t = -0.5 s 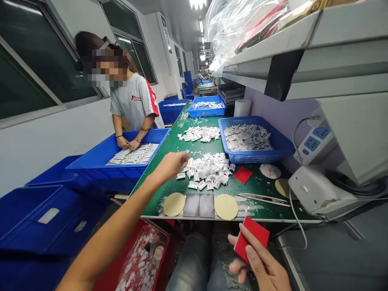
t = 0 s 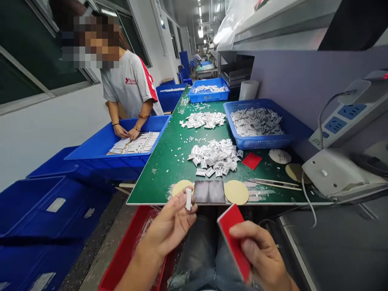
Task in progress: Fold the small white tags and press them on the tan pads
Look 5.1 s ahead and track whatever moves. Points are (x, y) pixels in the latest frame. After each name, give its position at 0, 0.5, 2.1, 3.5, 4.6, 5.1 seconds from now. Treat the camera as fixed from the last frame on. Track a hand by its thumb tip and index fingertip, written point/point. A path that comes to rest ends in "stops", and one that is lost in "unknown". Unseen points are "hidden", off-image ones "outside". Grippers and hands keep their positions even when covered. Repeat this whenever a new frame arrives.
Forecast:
red square sanding pad: (236, 240) (197, 247) (194, 243) (216, 187) (230, 201) (240, 262)
small white plastic tag: (189, 199) (186, 228) hidden (187, 232) (194, 234) (205, 225)
left hand: (186, 193)/(190, 187) (182, 221)/(191, 222) (182, 229)/(186, 229) (186, 238)/(160, 242) (197, 235)/(188, 228) (206, 230)/(202, 219)
right hand: (243, 240)/(225, 231) (201, 219)/(196, 215) (204, 209)/(199, 195) (216, 204)/(210, 189) (227, 207)/(217, 193) (252, 269)/(221, 281)

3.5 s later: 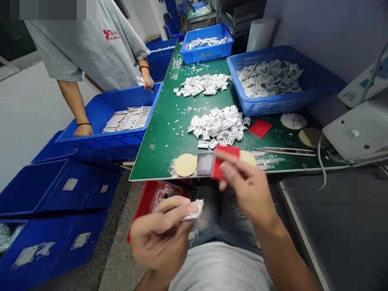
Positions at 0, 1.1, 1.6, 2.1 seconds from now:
red square sanding pad: (225, 162) (243, 177) (261, 245) (246, 210)
small white plastic tag: (194, 210) (202, 212) (214, 203) (225, 220)
left hand: (193, 216)/(165, 222) (205, 213)/(194, 208) (216, 209)/(209, 197) (225, 199)/(224, 193)
right hand: (226, 181)/(217, 164) (239, 184)/(226, 168) (281, 257)/(239, 265) (253, 198)/(233, 187)

